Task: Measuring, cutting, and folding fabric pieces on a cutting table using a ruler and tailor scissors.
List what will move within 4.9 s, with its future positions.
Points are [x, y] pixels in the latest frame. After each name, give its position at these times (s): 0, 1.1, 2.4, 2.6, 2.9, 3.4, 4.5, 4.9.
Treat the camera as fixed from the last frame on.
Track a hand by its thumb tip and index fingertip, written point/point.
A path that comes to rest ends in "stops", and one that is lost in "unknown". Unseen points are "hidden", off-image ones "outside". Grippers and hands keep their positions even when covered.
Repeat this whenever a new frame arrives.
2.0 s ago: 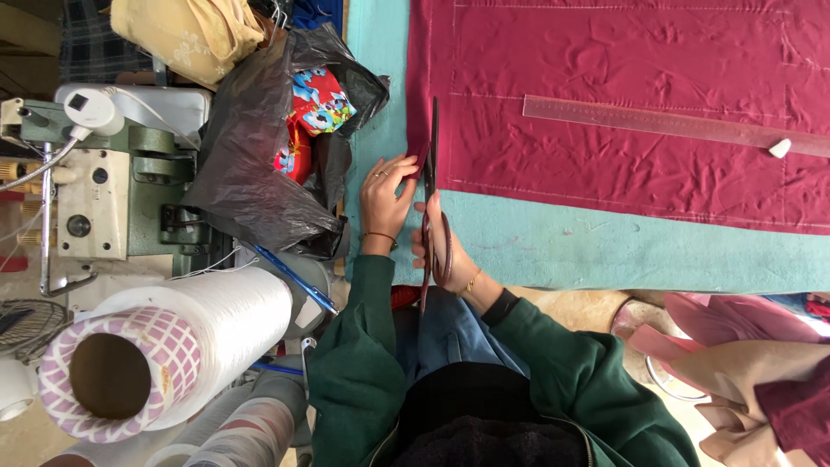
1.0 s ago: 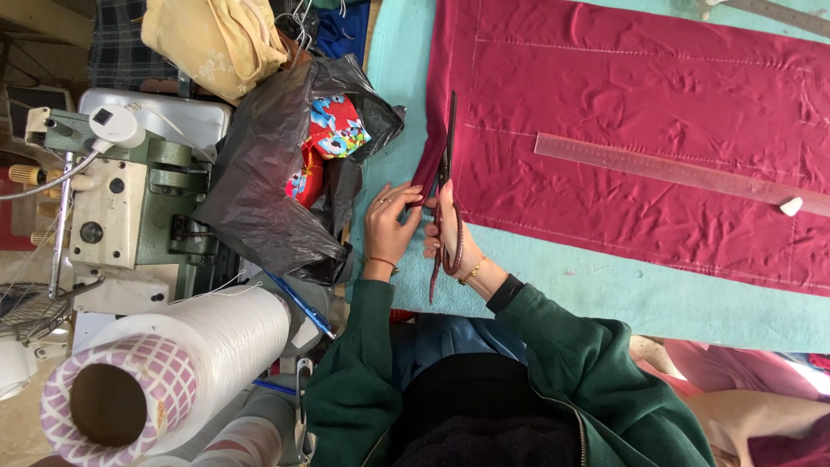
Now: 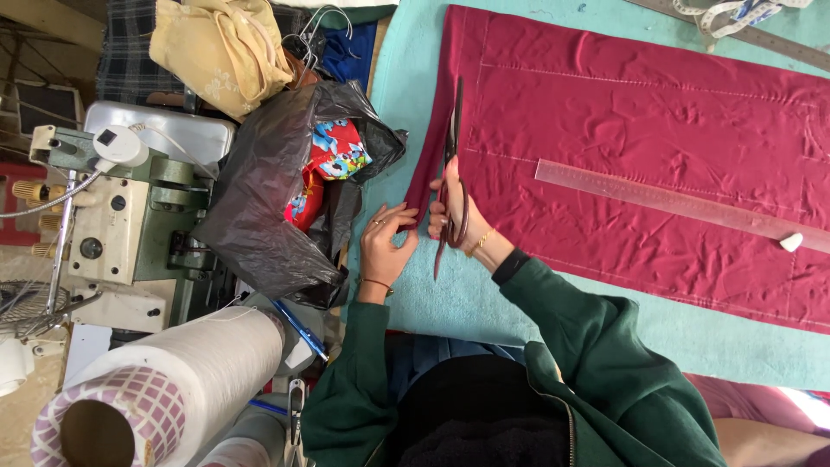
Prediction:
large tailor scissors: [449, 171] [455, 130] [458, 107] [459, 108] [459, 101] [461, 88] [528, 228] [562, 315]
narrow maroon fabric strip: [438, 119] [437, 117] [435, 117] [436, 117] [436, 117] [436, 116] [437, 241] [421, 304]
left hand: [412, 229]/[414, 225] [411, 231]/[412, 226] [412, 231]/[415, 226] [412, 231]/[414, 227] [412, 232]/[414, 227] [412, 232]/[413, 230] [457, 326]/[464, 327] [432, 370]/[440, 368]
right hand: [455, 159]/[432, 187] [455, 116]/[440, 149] [458, 92]/[440, 129] [458, 91]/[441, 129] [460, 83]/[442, 121] [462, 68]/[444, 108] [542, 250]/[514, 240] [578, 352]/[550, 318]

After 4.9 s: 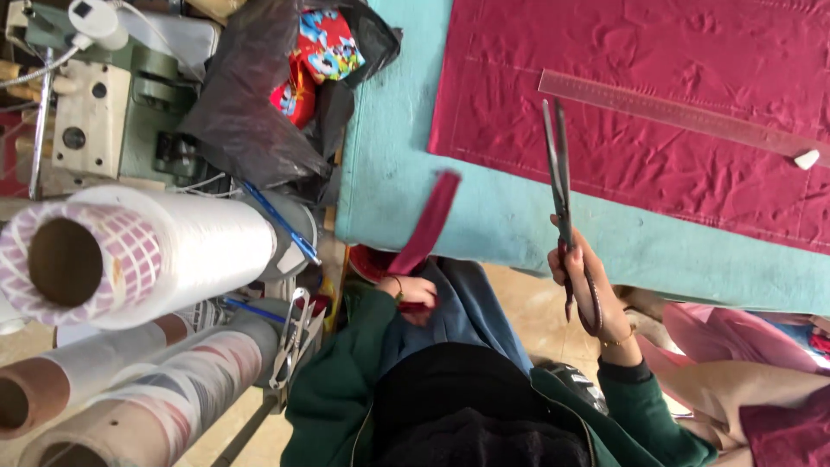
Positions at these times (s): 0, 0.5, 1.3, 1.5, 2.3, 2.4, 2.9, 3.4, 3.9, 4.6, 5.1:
large tailor scissors: [563, 214] [570, 252] [757, 310] outside outside outside outside outside outside outside outside
left hand: [430, 304]/[438, 304] [401, 296]/[399, 302] [543, 329]/[535, 316] [638, 348]/[631, 333] outside outside outside outside outside outside outside
right hand: [578, 246]/[550, 222] [583, 285]/[555, 254] [782, 354]/[720, 317] outside outside outside outside outside outside outside outside

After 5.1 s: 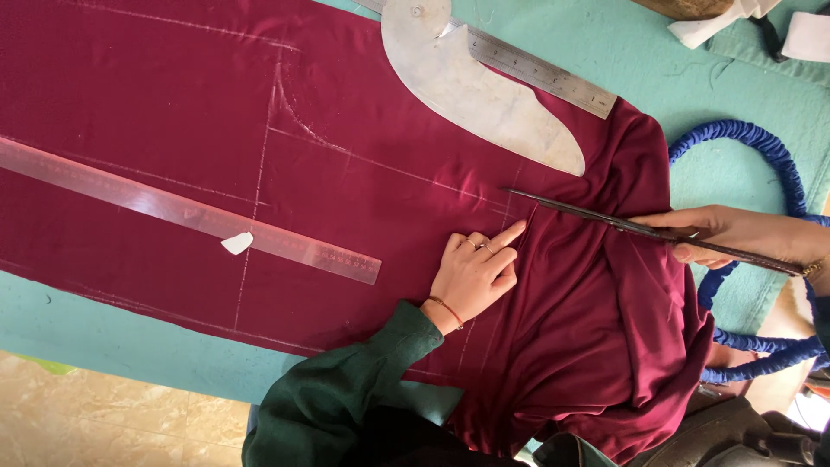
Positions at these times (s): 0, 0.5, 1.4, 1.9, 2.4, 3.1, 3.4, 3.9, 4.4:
large tailor scissors: [642, 230] [610, 219] [556, 208] [518, 195] [479, 184] [449, 176] [425, 172] [399, 179] [357, 194]
left hand: [502, 258]/[501, 267] [503, 257]/[502, 270] [509, 262]/[507, 271] [508, 267]/[504, 274] [514, 269]/[510, 273] [514, 267]/[516, 263] [523, 273]/[522, 261] [511, 316]/[516, 287] [333, 247]/[328, 235]
right hand: [667, 253]/[621, 225] [630, 249]/[587, 211] [573, 229]/[536, 203] [534, 215]/[505, 188] [490, 200]/[469, 174] [451, 185]/[438, 158] [430, 189]/[420, 159] [395, 197]/[393, 181] [357, 209]/[382, 231]

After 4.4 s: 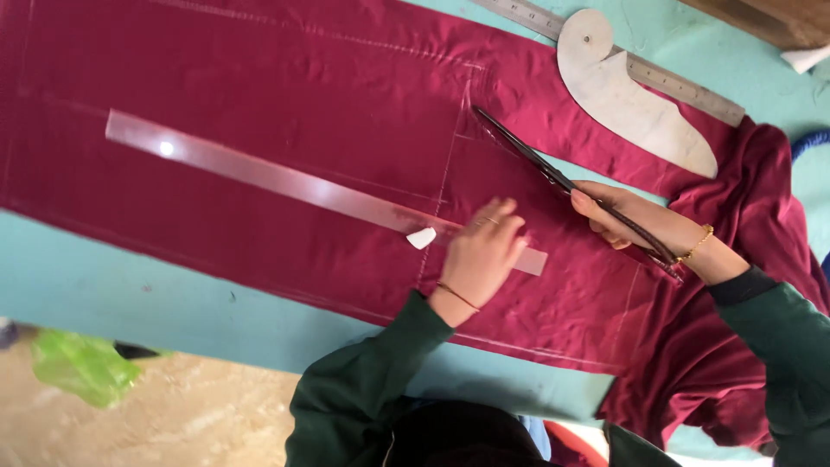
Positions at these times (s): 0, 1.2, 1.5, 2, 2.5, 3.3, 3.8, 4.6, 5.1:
large tailor scissors: [568, 185] [502, 183] [489, 181] [479, 170] [477, 170] [556, 119] [570, 72] [536, 47] [528, 50]
left hand: [523, 237]/[517, 227] [441, 166]/[440, 157] [439, 165]/[440, 156] [440, 165]/[439, 156] [440, 165]/[439, 155] [498, 144]/[487, 94] [493, 142]/[474, 81] [498, 139]/[482, 81] [499, 141]/[483, 82]
right hand: [572, 197]/[589, 217] [498, 187]/[490, 197] [487, 189]/[482, 194] [474, 166]/[459, 193] [472, 170]/[458, 197] [564, 137]/[539, 139] [588, 83]/[557, 74] [547, 57]/[515, 56] [545, 58]/[504, 62]

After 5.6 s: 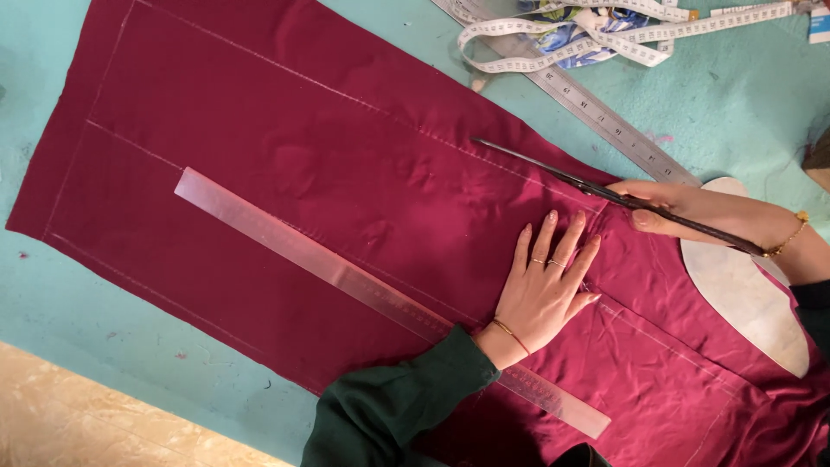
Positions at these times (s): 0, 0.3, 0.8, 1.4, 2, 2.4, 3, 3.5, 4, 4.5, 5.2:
large tailor scissors: [617, 198] [605, 195] [566, 181] [514, 163] [456, 135] [433, 127] [385, 94] [359, 81] [277, 48] [218, 22] [184, 7]
left hand: [594, 297]/[598, 238] [596, 297]/[598, 237] [597, 291]/[598, 233] [457, 230]/[423, 166] [360, 166]/[321, 106] [330, 151]/[284, 91] [322, 146]/[279, 89] [318, 144]/[268, 85] [313, 142]/[264, 83] [294, 131]/[239, 73] [290, 132]/[237, 75]
right hand: [631, 219]/[589, 205] [614, 213]/[582, 215] [578, 194]/[584, 213] [532, 177]/[522, 189] [483, 159]/[470, 165] [466, 154]/[459, 163] [428, 130]/[422, 138] [410, 124]/[405, 134] [340, 92]/[351, 116] [285, 61]/[314, 98] [264, 53]/[290, 81]

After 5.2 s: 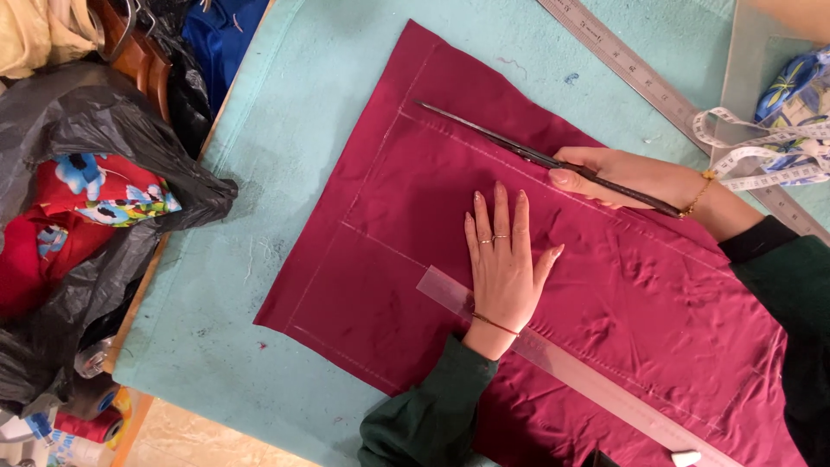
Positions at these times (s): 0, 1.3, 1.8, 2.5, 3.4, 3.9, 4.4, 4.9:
large tailor scissors: [551, 162] [501, 152] [491, 151] [772, 362] outside outside stops
clear pink plastic ruler: [594, 387] [594, 387] [594, 387] [594, 387] [607, 386] [607, 385] [762, 315] outside
white tailor's chalk: [686, 458] [686, 458] [686, 458] [686, 458] [686, 458] [689, 452] outside outside
left hand: [562, 245]/[521, 194] [564, 246]/[523, 193] [564, 246]/[523, 193] [557, 244]/[528, 196] [690, 460]/[685, 445] [628, 446]/[625, 430] outside/[658, 459] outside/[662, 454]
right hand: [554, 177]/[558, 195] [501, 167]/[528, 188] [488, 164]/[511, 174] [717, 358]/[727, 353] outside [667, 455]/[705, 435] outside outside

